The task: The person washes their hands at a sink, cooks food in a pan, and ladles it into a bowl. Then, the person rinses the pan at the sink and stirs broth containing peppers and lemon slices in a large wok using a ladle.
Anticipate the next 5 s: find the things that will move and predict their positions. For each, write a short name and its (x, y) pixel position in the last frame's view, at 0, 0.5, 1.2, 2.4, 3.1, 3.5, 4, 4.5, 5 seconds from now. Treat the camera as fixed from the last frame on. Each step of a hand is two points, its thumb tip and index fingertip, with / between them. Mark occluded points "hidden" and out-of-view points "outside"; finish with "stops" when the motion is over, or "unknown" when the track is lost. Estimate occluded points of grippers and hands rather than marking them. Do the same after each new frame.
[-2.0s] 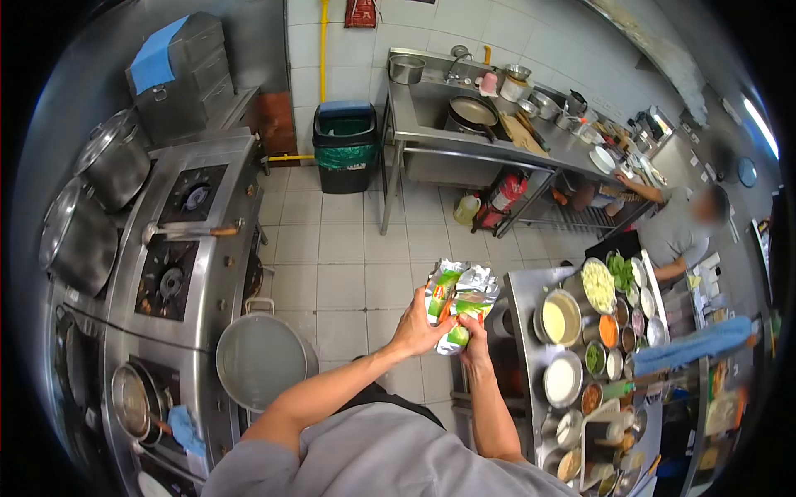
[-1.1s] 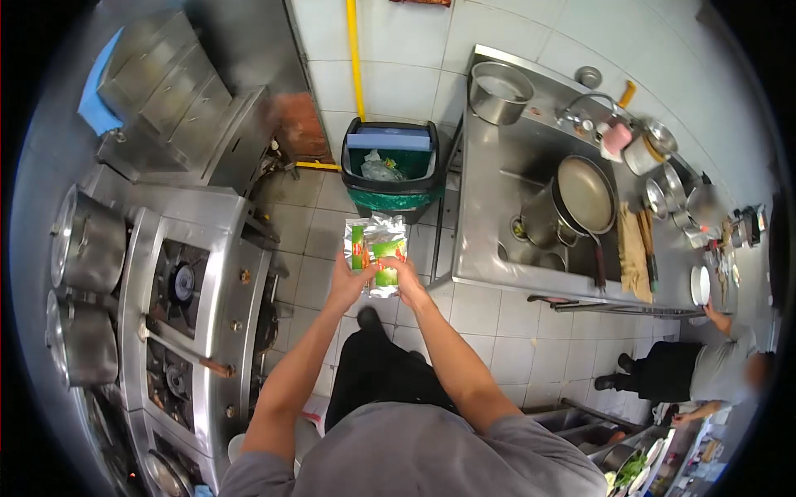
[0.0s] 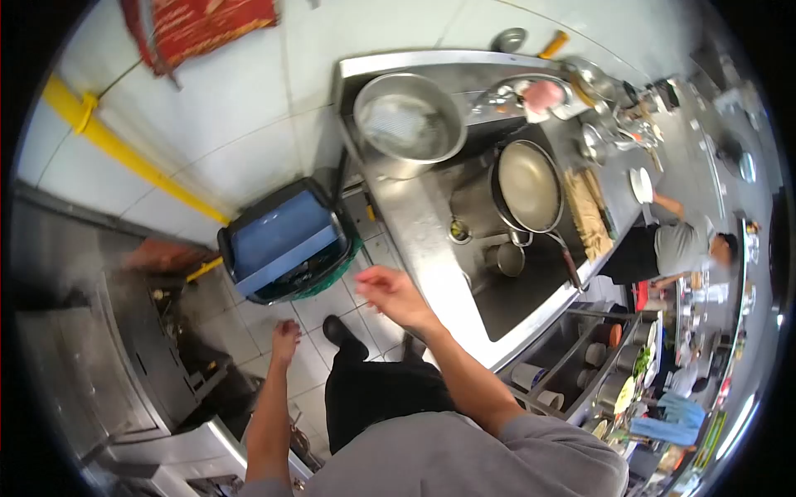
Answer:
small faucet handle: (500, 108) (506, 104) hidden (517, 111) (517, 111) (517, 111) (517, 111) hidden hidden
left hand: (297, 323)/(295, 319) (354, 297)/(350, 292) (531, 104)/(533, 109) (539, 110)/(537, 117) (526, 148)/(514, 155) (550, 224)/(536, 218) outside (508, 492)/(506, 494) outside
right hand: (361, 286)/(358, 280) (522, 108)/(532, 86) (544, 108)/(539, 106) (537, 112)/(525, 113) (538, 160)/(521, 157) (515, 214)/(502, 225) (390, 479)/(406, 463) (284, 436)/(281, 437) outside

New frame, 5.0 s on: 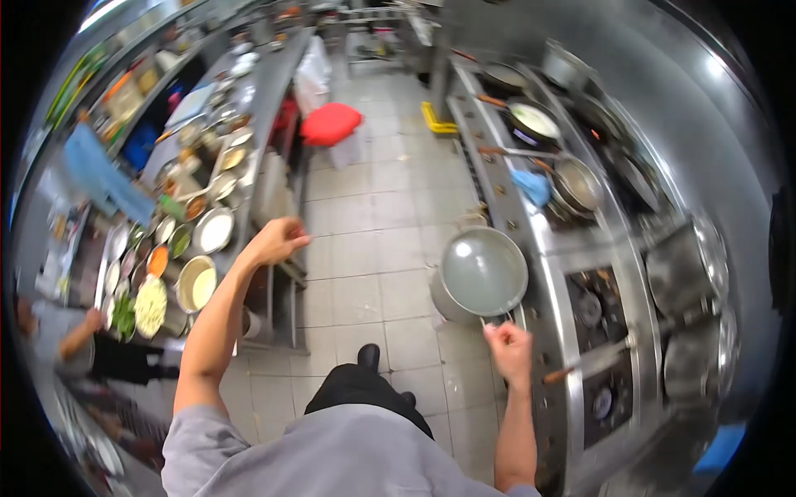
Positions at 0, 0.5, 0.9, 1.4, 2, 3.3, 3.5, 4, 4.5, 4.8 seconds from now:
steel ladle with long wooden handle: (522, 153) (522, 153) (522, 153) (522, 153) (522, 153) (522, 153) (527, 149) (529, 126) (529, 117) (529, 96)
left hand: (308, 237)/(297, 235) (309, 229)/(309, 214) (146, 193)/(139, 190) (122, 205)/(119, 206) (143, 184)/(143, 181) (241, 81)/(233, 78) (278, 100)/(277, 92) (311, 166)/(309, 165) (362, 94)/(361, 96) (367, 105)/(366, 106)
right hand: (493, 330)/(499, 346) (387, 239)/(396, 227) (394, 221)/(396, 220) (222, 110)/(221, 111) (133, 142)/(133, 142) (488, 145)/(505, 156) (494, 148)/(511, 158) (511, 130)/(508, 140) (523, 115)/(529, 123) (525, 92)/(533, 96)

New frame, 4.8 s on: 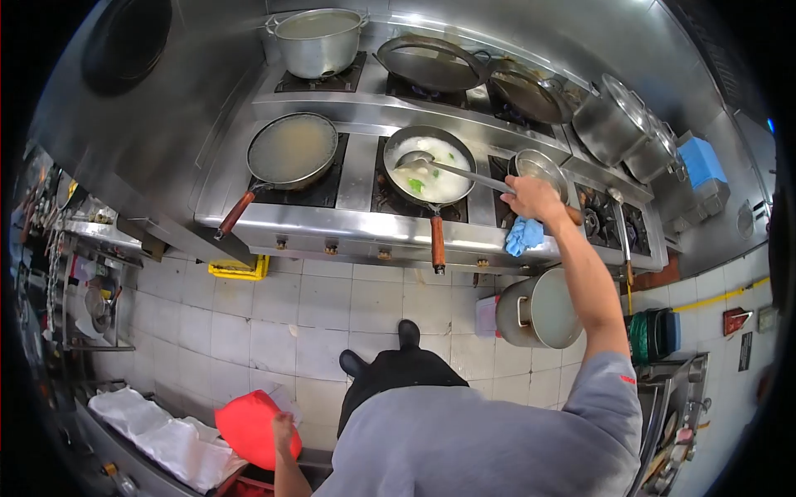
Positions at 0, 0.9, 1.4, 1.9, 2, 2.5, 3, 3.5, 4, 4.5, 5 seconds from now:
steel ladle with long wooden handle: (479, 179) (480, 219) (484, 200) (480, 182) (488, 186) (495, 209) (486, 216) (495, 228) (484, 215) (487, 212) (491, 193)
left hand: (290, 412)/(290, 413) (443, 242)/(450, 251) (413, 239)/(423, 245) (417, 240)/(426, 246) (417, 240)/(426, 246) (419, 241)/(428, 246) (423, 238)/(432, 247) (423, 234)/(431, 245) (422, 243)/(421, 243) (320, 393)/(318, 395) (355, 426)/(355, 430)
right hand: (507, 195)/(513, 186) (498, 249)/(508, 242) (496, 227)/(505, 224) (503, 202)/(509, 194) (514, 205)/(520, 197) (496, 221)/(501, 224) (493, 235)/(488, 248) (512, 266)/(519, 269) (497, 252)/(503, 247) (488, 245)/(493, 250) (492, 228)/(497, 213)

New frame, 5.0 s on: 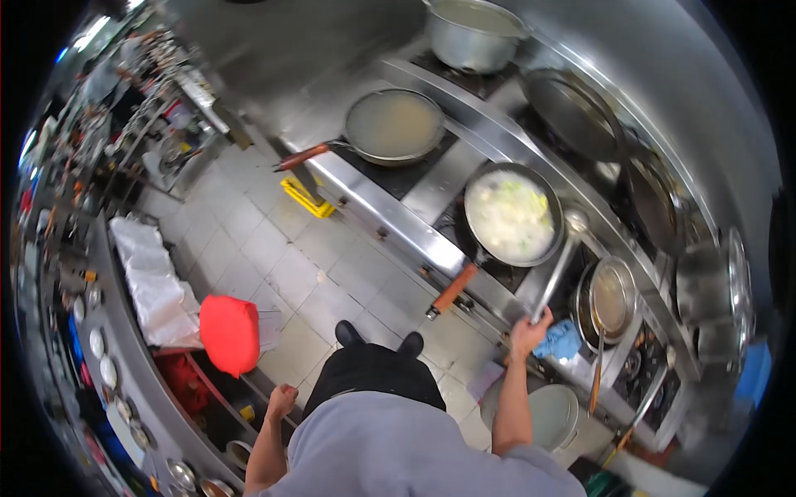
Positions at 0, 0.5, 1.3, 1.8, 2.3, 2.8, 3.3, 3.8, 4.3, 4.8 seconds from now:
steel ladle with long wooden handle: (551, 283) (536, 292) (499, 313) (499, 313) (499, 313) hidden hidden hidden hidden hidden
left hand: (294, 388)/(293, 390) (278, 374)/(278, 377) (237, 386)/(236, 390) (227, 393)/(229, 396) (253, 424)/(255, 426) (260, 411)/(264, 412) (235, 386)/(239, 387) (204, 325)/(206, 330) (180, 259)/(182, 261) (184, 182)/(185, 186)
right hand: (531, 316)/(546, 305) (520, 317)/(537, 311) (389, 401)/(394, 405) (361, 355)/(364, 354) (367, 335)/(371, 342) (343, 292)/(344, 293) (280, 267)/(281, 266) (287, 247)/(289, 248) (264, 196)/(266, 200) (267, 192)/(267, 195)

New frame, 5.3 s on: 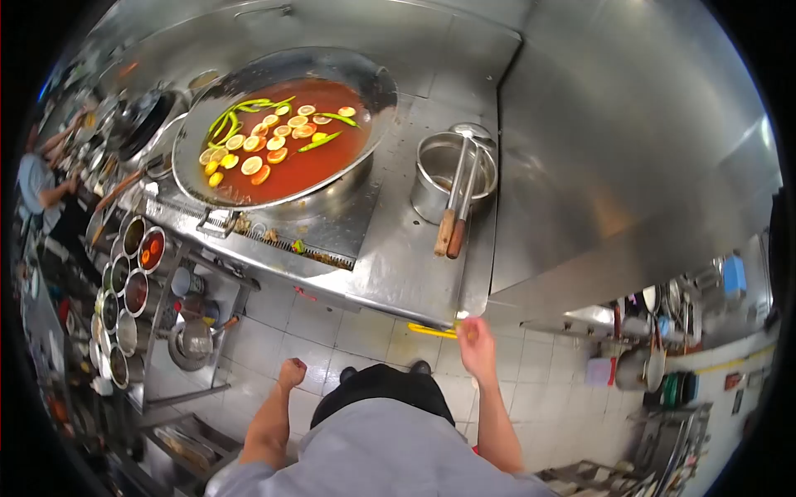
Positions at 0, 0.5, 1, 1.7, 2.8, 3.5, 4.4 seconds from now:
large steel ladle with light wooden grip: (456, 186) (454, 177) (471, 141) (349, 158) (267, 180) (276, 116) (261, 141)
left hand: (303, 363)/(302, 365) (277, 402)/(279, 404) (284, 432)/(286, 435) (205, 384)/(208, 385) (220, 410)/(223, 408) (228, 418)/(230, 413) (223, 418)/(225, 418)
right hand: (462, 329)/(468, 323) (430, 217)/(451, 183) (482, 170)/(476, 167) (363, 297)/(374, 268) (272, 222)/(277, 190) (283, 143)/(289, 125) (264, 168)/(276, 159)

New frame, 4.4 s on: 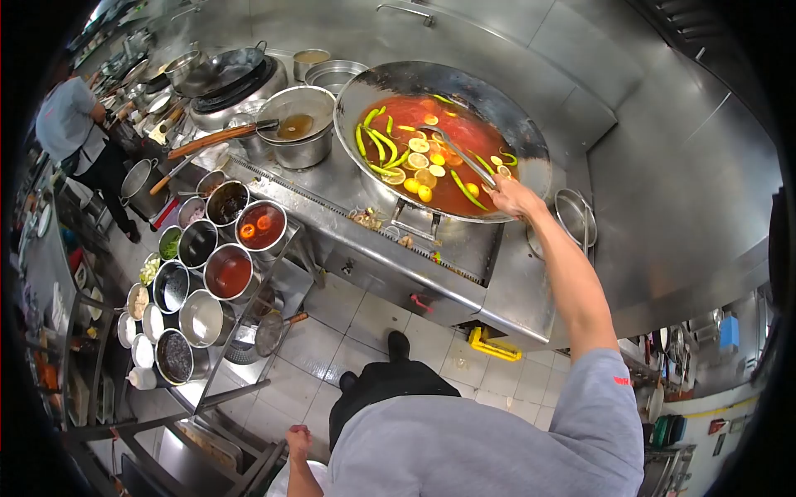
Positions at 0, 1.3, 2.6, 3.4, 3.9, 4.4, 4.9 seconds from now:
large steel ladle with light wooden grip: (463, 155) (520, 185) (466, 163) (518, 215) (469, 196) (450, 146) (460, 125)
left hand: (303, 425)/(305, 424) (296, 409)/(298, 410) (301, 429)/(303, 428) (295, 412)/(299, 413) (304, 417)/(308, 416) (309, 413)/(313, 410) (312, 428)/(316, 425)
right hand: (493, 188)/(497, 183) (556, 231)/(550, 201) (479, 183)/(480, 192) (564, 257)/(560, 246) (516, 246)/(514, 218) (480, 187)/(480, 165) (481, 158)/(483, 144)

